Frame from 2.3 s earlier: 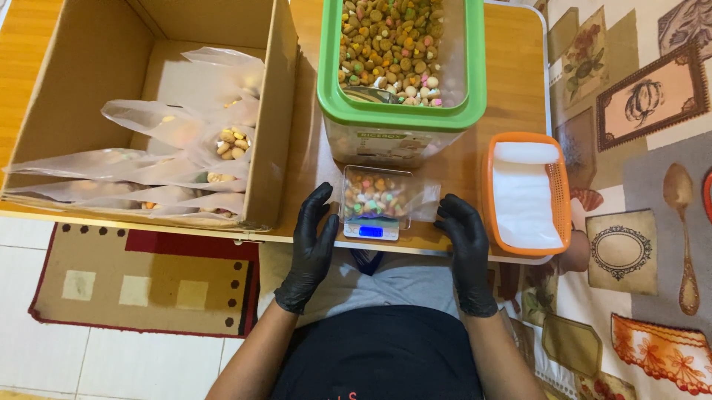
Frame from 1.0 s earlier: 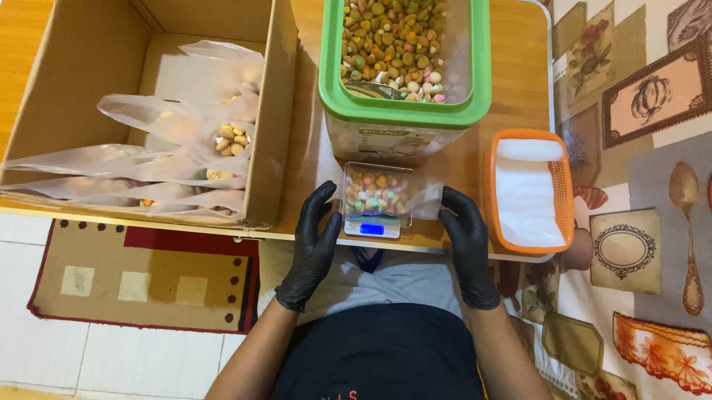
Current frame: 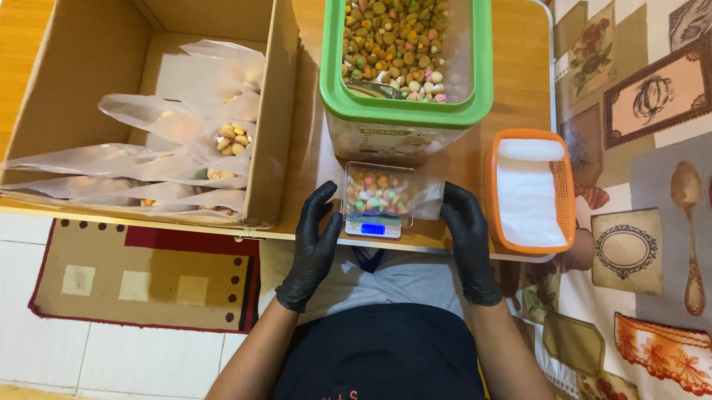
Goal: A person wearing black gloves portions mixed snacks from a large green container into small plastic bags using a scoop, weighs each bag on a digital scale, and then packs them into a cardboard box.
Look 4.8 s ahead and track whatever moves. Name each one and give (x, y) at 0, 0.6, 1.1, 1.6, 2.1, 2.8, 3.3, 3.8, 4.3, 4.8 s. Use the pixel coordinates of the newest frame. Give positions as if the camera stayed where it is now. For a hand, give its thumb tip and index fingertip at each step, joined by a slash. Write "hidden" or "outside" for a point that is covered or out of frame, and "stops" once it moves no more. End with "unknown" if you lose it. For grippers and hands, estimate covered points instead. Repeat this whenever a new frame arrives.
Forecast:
small clear plastic bag of mixed snacks: (388, 193) (387, 194) (395, 193) (410, 170) (424, 141) (429, 128) (431, 125) (430, 123) (423, 115) (428, 138)
left hand: (339, 213)/(331, 186) (339, 214)/(331, 187) (336, 216)/(335, 192) (411, 199)/(415, 153) (421, 166)/(415, 117) (423, 150)/(406, 95) (431, 148)/(409, 89) (433, 147)/(428, 100) (449, 169)/(390, 93) (445, 171)/(428, 114)
right hand: (443, 202)/(446, 184) (437, 202)/(437, 196) (413, 189)/(417, 185) (457, 136)/(452, 129) (445, 63)/(445, 54) (446, 43)/(440, 37) (450, 44)/(446, 38) (453, 42)/(448, 35) (455, 49)/(444, 45) (453, 58)/(443, 57)

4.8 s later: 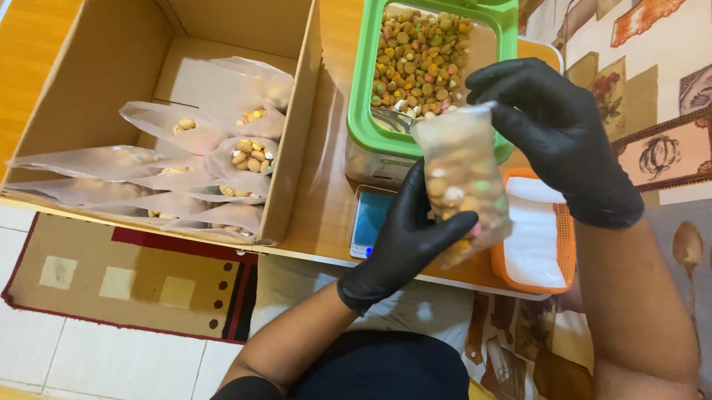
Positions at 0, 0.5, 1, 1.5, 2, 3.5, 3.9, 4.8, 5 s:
small clear plastic bag of mixed snacks: (465, 183) (468, 174) (467, 167) (464, 163) (467, 169) (435, 289) (454, 270) (401, 223) (396, 221)
left hand: (473, 214)/(459, 155) (476, 197)/(469, 152) (480, 186)/(466, 141) (486, 187)/(464, 132) (473, 186)/(451, 134) (411, 312)/(433, 265) (362, 235)/(368, 222) (351, 217)/(353, 204) (352, 216)/(355, 204)
right hand: (491, 107)/(481, 104) (477, 88)/(462, 81) (476, 82)/(463, 75) (474, 94)/(459, 71) (457, 93)/(448, 89) (454, 256)/(432, 245) (493, 246)/(473, 244) (450, 211)/(446, 198) (440, 209)/(438, 193)

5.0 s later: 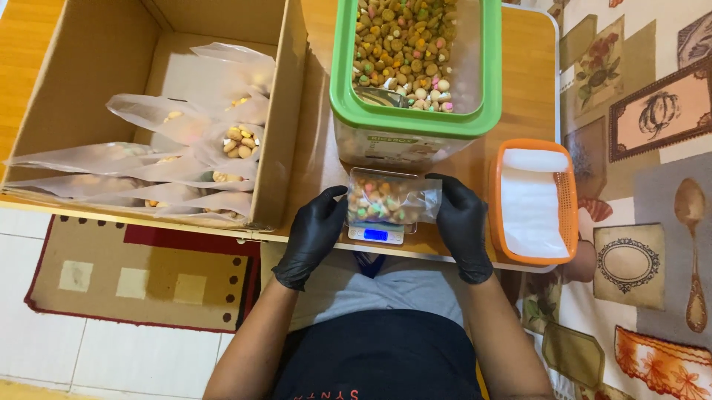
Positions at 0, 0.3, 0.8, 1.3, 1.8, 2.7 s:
left hand: (346, 199)/(349, 188) (337, 199)/(338, 180) (345, 216)/(340, 190) stops
right hand: (434, 186)/(431, 170) (449, 193)/(448, 171) (461, 206)/(459, 187) (460, 209)/(459, 190) (459, 208)/(458, 190) (444, 212)/(438, 202)

